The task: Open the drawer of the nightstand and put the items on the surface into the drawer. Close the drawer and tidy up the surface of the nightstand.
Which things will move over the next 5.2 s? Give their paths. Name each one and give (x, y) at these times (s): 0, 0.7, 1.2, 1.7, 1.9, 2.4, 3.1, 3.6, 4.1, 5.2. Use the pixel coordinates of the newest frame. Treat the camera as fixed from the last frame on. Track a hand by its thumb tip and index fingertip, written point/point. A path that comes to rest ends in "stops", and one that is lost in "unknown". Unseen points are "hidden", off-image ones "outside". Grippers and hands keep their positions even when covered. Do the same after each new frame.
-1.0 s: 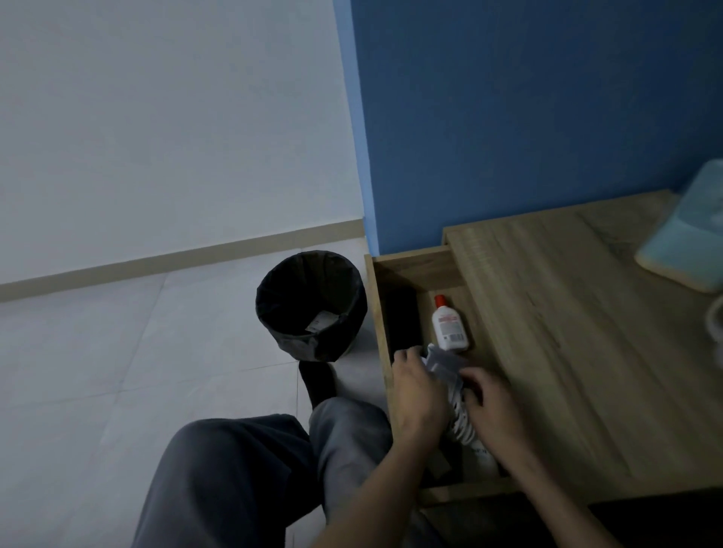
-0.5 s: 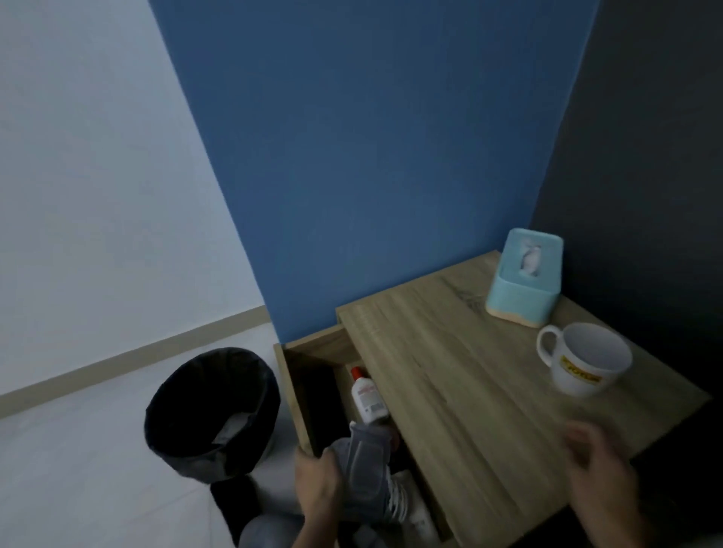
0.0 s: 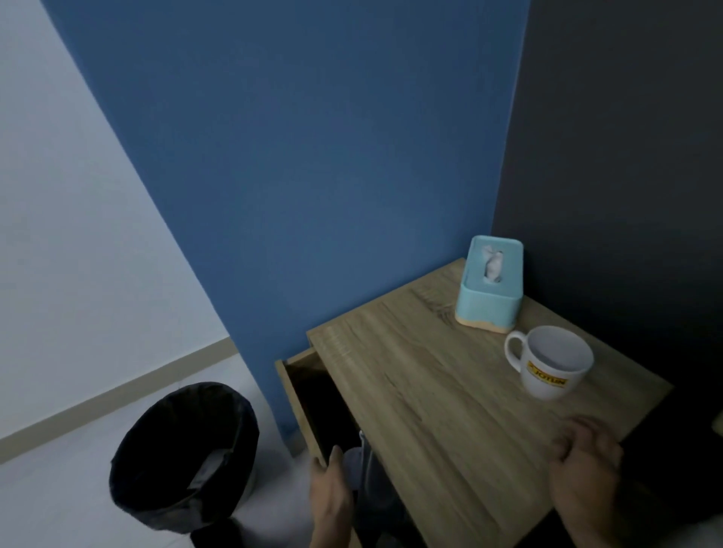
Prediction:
white mug with yellow logo: (554, 363) (554, 363) (554, 363) (551, 362) (550, 364) (548, 364) (560, 351) (555, 318) (554, 311) (557, 310)
left hand: (335, 449)/(330, 455) (396, 419)/(368, 420) (393, 440)/(355, 424) (487, 315)/(487, 266) (497, 325)/(494, 285) (495, 308)/(504, 287) (493, 311)/(522, 283) (490, 294)/(512, 270) (475, 298)/(488, 253) (442, 471)/(430, 428)
right hand: (562, 449)/(569, 441) (560, 443)/(565, 428) (545, 418)/(586, 403) (522, 375)/(581, 358) (526, 374)/(584, 358) (525, 369)/(591, 358) (534, 359)/(600, 352) (532, 328)/(582, 319) (525, 324)/(587, 311) (446, 459)/(478, 430)

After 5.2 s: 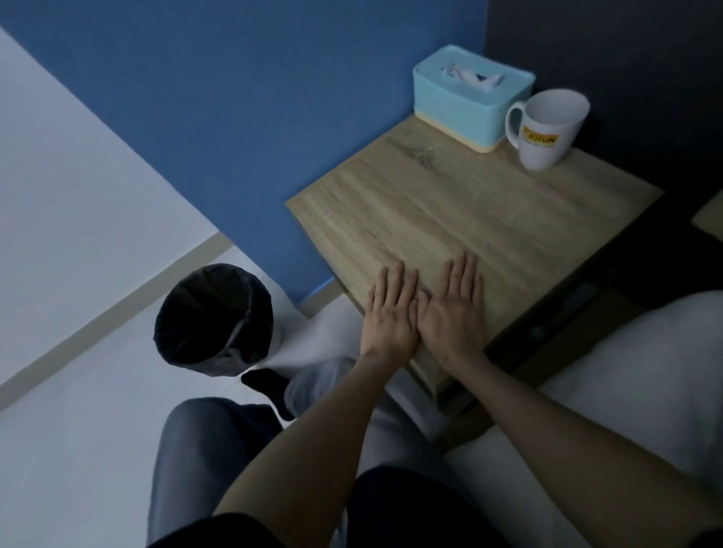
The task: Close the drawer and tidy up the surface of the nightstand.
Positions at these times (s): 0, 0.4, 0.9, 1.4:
left hand: (421, 300)/(411, 268) (415, 286)/(412, 277) (423, 292)/(425, 266) (423, 307)/(427, 269)

